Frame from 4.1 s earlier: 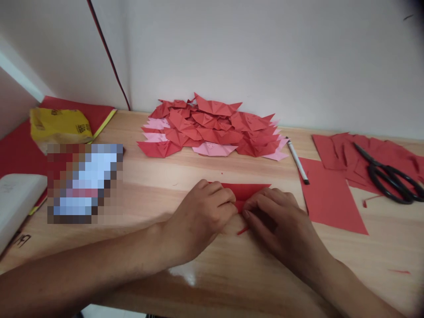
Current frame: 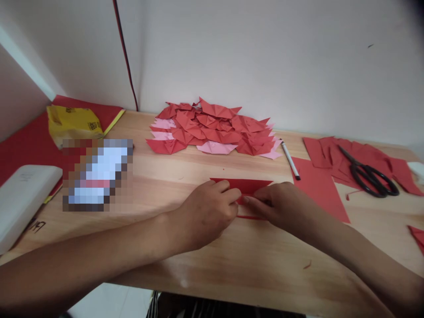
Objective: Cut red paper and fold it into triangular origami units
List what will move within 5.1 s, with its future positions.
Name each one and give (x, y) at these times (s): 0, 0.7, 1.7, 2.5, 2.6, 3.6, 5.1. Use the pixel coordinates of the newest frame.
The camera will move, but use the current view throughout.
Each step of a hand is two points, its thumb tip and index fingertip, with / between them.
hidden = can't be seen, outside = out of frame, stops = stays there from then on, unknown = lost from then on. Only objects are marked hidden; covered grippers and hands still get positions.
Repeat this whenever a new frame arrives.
folded red paper piece: (243, 192) (243, 190) (243, 191) (237, 189) (237, 188) (235, 184) (234, 188)
left hand: (230, 210)/(228, 214) (230, 211)/(228, 215) (231, 209)/(224, 217) (220, 194)/(227, 200) (219, 193)/(227, 200) (230, 189)/(226, 190) (226, 196)/(230, 195)
right hand: (246, 198)/(271, 215) (243, 202)/(263, 221) (255, 204)/(269, 223) (240, 205)/(235, 202) (241, 203)/(236, 201) (243, 180)/(247, 189) (243, 182)/(249, 191)

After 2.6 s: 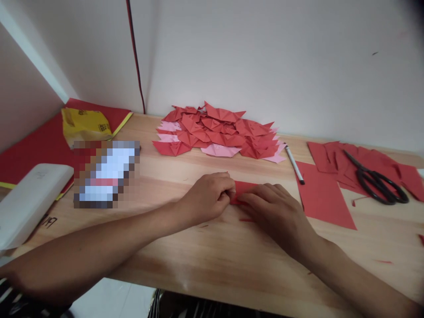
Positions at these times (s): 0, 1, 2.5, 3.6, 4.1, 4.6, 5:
left hand: (223, 195)/(231, 202) (234, 191)/(229, 192) (230, 198)/(234, 198) (236, 208)/(241, 197) (235, 210)/(242, 197) (238, 212)/(239, 197) (236, 215)/(241, 196)
right hand: (245, 205)/(239, 203) (246, 183)/(250, 192) (247, 184)/(252, 194) (251, 184)/(248, 189) (254, 182)/(247, 177) (239, 228)/(235, 194) (239, 228)/(239, 195)

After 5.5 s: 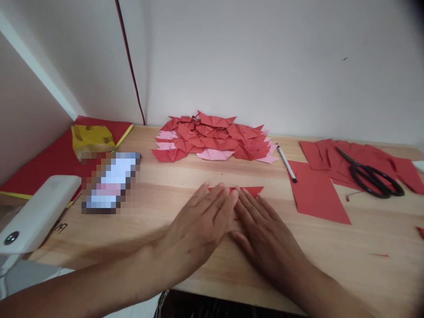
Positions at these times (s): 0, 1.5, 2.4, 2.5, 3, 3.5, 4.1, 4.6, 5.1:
folded red paper piece: (234, 191) (233, 194) (243, 194) (243, 194) (235, 191) (248, 203) (251, 213) (239, 201) (237, 198)
thin red paper strip: (250, 210) (250, 210) (250, 210) (261, 224) (284, 244) outside stops
left hand: (227, 224)/(235, 198) (230, 229)/(230, 206) (243, 227)/(242, 198) (242, 224)/(242, 198) (236, 220)/(234, 194) (245, 231)/(249, 208) (236, 219)/(248, 211) (234, 208)/(240, 192) (235, 203)/(237, 190)
right hand: (233, 230)/(233, 198) (240, 232)/(238, 201) (253, 229)/(247, 201) (260, 227)/(253, 200) (299, 284)/(287, 244) (317, 246)/(310, 207) (261, 217)/(253, 207) (252, 207)/(243, 200) (244, 203)/(247, 199)

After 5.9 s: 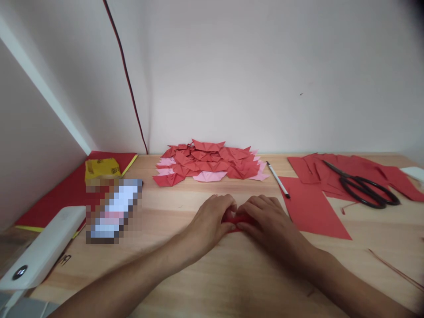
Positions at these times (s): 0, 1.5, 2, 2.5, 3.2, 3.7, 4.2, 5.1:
folded red paper piece: (235, 218) (242, 221) (242, 219) (243, 218) (243, 222) (244, 212) (244, 217) (245, 213)
left hand: (234, 224)/(233, 217) (233, 219)/(236, 223) (239, 222)/(237, 225) (239, 221)/(237, 225) (239, 224)/(227, 231) (239, 217)/(232, 219) (255, 224)/(246, 233) (244, 209)/(237, 224)
right hand: (241, 221)/(241, 220) (250, 215)/(248, 223) (246, 221)/(248, 227) (247, 222)/(251, 229) (251, 223)/(263, 236) (257, 221)/(273, 237) (249, 232)/(252, 247) (255, 222)/(272, 242)

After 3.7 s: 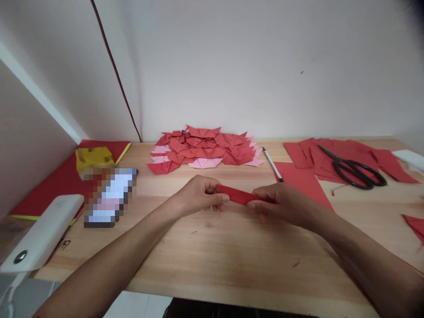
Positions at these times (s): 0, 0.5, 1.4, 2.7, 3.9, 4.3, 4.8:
folded red paper piece: (238, 196) (237, 200) (238, 196) (245, 219) (239, 194) (230, 197) (235, 198)
left hand: (232, 200)/(226, 202) (247, 206)/(238, 215) (237, 193)/(230, 207) (247, 211)/(244, 221) (240, 195)/(235, 200) (234, 190)/(234, 183) (235, 193)/(237, 188)
right hand: (249, 203)/(264, 218) (241, 213)/(244, 227) (248, 205)/(263, 222) (240, 219)/(248, 238) (240, 202)/(248, 229) (262, 177)/(257, 174) (253, 198)/(240, 189)

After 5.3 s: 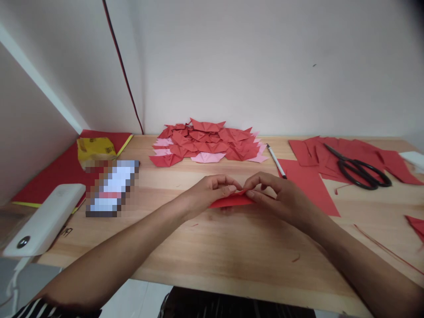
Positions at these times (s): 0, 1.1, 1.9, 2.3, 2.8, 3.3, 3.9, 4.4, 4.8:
folded red paper piece: (238, 198) (237, 188) (241, 197) (240, 197) (240, 196) (240, 197) (241, 201) (241, 205) (240, 205)
left hand: (241, 188)/(242, 190) (234, 189)/(237, 189) (238, 194)/(241, 199) (235, 193)/(240, 196) (237, 193)/(241, 197) (233, 196)/(241, 196) (236, 201)/(243, 200) (239, 200)/(242, 198) (236, 200)/(241, 205)
right hand: (250, 192)/(248, 193) (252, 188)/(247, 194) (248, 193)/(246, 197) (247, 196)/(242, 199) (249, 194)/(246, 198) (249, 192)/(243, 196) (245, 196)/(244, 202) stops

